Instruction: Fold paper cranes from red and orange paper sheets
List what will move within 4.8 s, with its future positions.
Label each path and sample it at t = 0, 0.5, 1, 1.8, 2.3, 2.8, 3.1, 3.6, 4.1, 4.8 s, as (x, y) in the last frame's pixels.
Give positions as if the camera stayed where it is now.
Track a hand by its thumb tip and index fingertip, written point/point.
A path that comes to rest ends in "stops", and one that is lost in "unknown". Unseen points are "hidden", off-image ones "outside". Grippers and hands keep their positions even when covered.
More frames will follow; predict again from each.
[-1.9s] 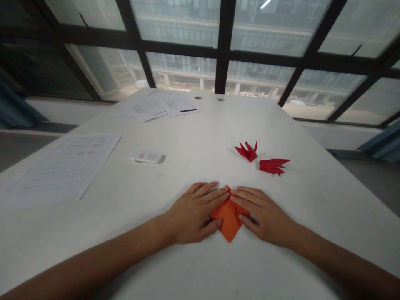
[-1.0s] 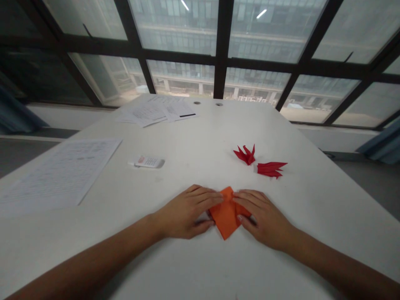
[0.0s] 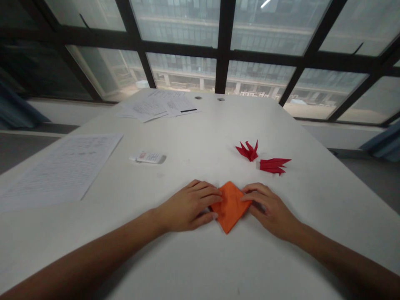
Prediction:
orange origami paper: (229, 207) (228, 211) (233, 216) (233, 212) (231, 209) (230, 210) (230, 210) (236, 214) (236, 214) (232, 213)
left hand: (217, 218)/(225, 204) (220, 225)/(228, 209) (224, 237)/(233, 217) (220, 221)/(226, 206) (220, 219)/(223, 205) (220, 218)/(223, 205) (220, 218)/(223, 205) (220, 228)/(226, 212) (223, 219)/(226, 211) (223, 206)/(222, 204)
right hand: (250, 205)/(241, 202) (245, 210)/(239, 207) (243, 208)/(240, 200) (259, 211)/(248, 210) (248, 205)/(244, 203) (252, 205)/(246, 202) (250, 207)/(241, 195) (244, 209)/(242, 197) (239, 231)/(238, 216) (243, 231)/(232, 230)

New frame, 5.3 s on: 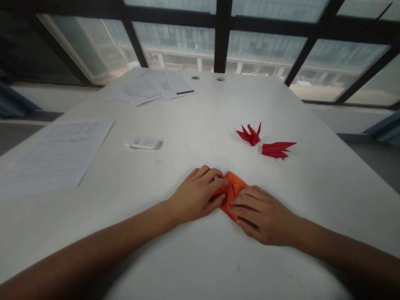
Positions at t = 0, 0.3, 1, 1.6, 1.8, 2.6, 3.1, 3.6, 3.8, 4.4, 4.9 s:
orange origami paper: (231, 195) (229, 195) (229, 198) (229, 203) (228, 202) (229, 213) (226, 206) (231, 207) (228, 205) stops
left hand: (224, 195)/(228, 185) (222, 191)/(226, 175) (217, 192)/(229, 174) (220, 194)/(228, 192) (224, 195)/(226, 187) (223, 195)/(226, 192) (226, 198)/(230, 188) (225, 204)/(233, 202) (223, 195)/(225, 191) (227, 202)/(222, 197) (224, 199)/(214, 197)
right hand: (239, 221)/(229, 215) (238, 223)/(227, 216) (239, 228)/(227, 217) (239, 227)/(228, 218) (239, 230)/(227, 221) (240, 210)/(240, 202) (238, 225)/(227, 213) (245, 215)/(234, 207) (241, 211)/(231, 202) (238, 217)/(230, 199) (238, 212)/(228, 198)

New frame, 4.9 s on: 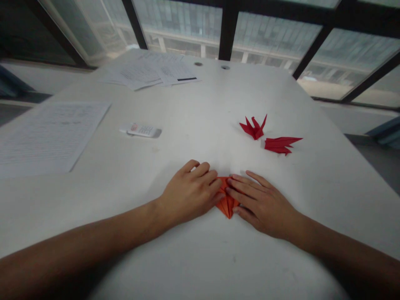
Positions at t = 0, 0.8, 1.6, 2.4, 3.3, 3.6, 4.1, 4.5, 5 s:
orange origami paper: (227, 197) (227, 195) (228, 195) (228, 194) (225, 195) (225, 193) (225, 192) (226, 192) (228, 188)
left hand: (223, 192)/(213, 190) (226, 202)/(223, 188) (227, 203)/(223, 189) (227, 202)/(224, 188) (215, 182)/(226, 181) (227, 201)/(228, 182) (210, 201)/(223, 190) (214, 204)/(225, 185) (219, 184)/(220, 186)
right hand: (236, 206)/(226, 191) (235, 206)/(233, 194) (235, 205)/(232, 199) (235, 210)/(232, 201) (237, 213)/(234, 207) (242, 203)/(236, 194) (240, 203)/(236, 192) (245, 200)/(243, 197) (245, 198)/(242, 179)

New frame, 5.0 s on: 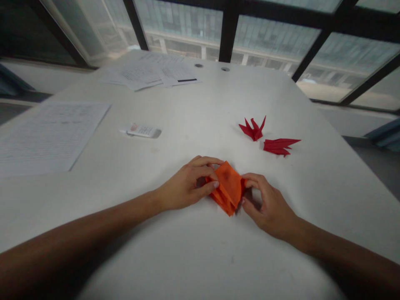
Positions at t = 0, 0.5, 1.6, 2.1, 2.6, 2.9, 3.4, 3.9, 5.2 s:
orange origami paper: (227, 188) (230, 192) (232, 198) (227, 192) (227, 192) (226, 192) (227, 197) (222, 200) (222, 201)
left hand: (218, 184)/(219, 186) (214, 189)/(226, 166) (226, 185)/(231, 179) (215, 168)/(221, 159) (220, 167)/(217, 159) (221, 168)/(216, 161) (215, 164)/(214, 164) (214, 160)/(214, 160) (207, 187)/(209, 183)
right hand: (244, 199)/(241, 180) (244, 196)/(245, 170) (244, 192)/(241, 174) (241, 190)/(237, 179) (240, 203)/(229, 187) (240, 204)/(227, 190) (251, 199)/(238, 178) (236, 230)/(229, 218) (241, 214)/(237, 215)

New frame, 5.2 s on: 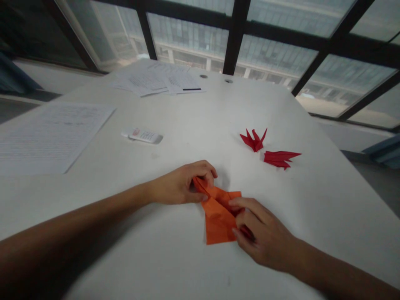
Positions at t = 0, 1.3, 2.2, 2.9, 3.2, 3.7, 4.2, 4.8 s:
orange origami paper: (220, 213) (218, 208) (218, 207) (218, 213) (219, 213) (219, 210) (228, 194) (228, 191)
left hand: (206, 198)/(208, 193) (211, 179)/(211, 170) (214, 208)/(227, 182) (209, 208)/(223, 178) (211, 208)/(224, 179) (213, 204)/(222, 187) (213, 189)/(216, 173) (226, 190)/(232, 182)
right hand: (240, 228)/(235, 230) (233, 237)/(225, 233) (231, 237)/(219, 228) (234, 210)/(233, 206) (231, 212)/(234, 211) (228, 215)/(234, 213) (239, 197)/(240, 202) (230, 212)/(222, 206)

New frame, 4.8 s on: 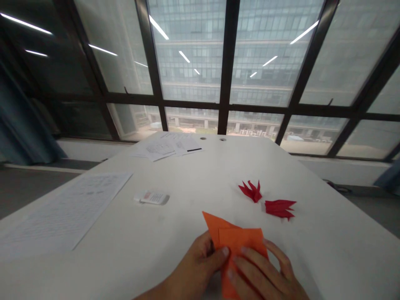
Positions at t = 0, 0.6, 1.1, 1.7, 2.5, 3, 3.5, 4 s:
orange origami paper: (238, 254) (228, 259) (234, 266) (237, 269) (240, 279) stops
left hand: (235, 252)/(241, 241) (210, 248)/(221, 216) outside/(235, 258) outside/(238, 261) outside/(247, 270) outside/(247, 273) outside/(246, 274) outside/(242, 268)
right hand: (244, 285)/(234, 277) (251, 289)/(247, 287) (260, 285)/(242, 258) (266, 272)/(248, 260) outside/(246, 264) (263, 276)/(261, 281) (259, 296)/(248, 269) outside/(246, 282)

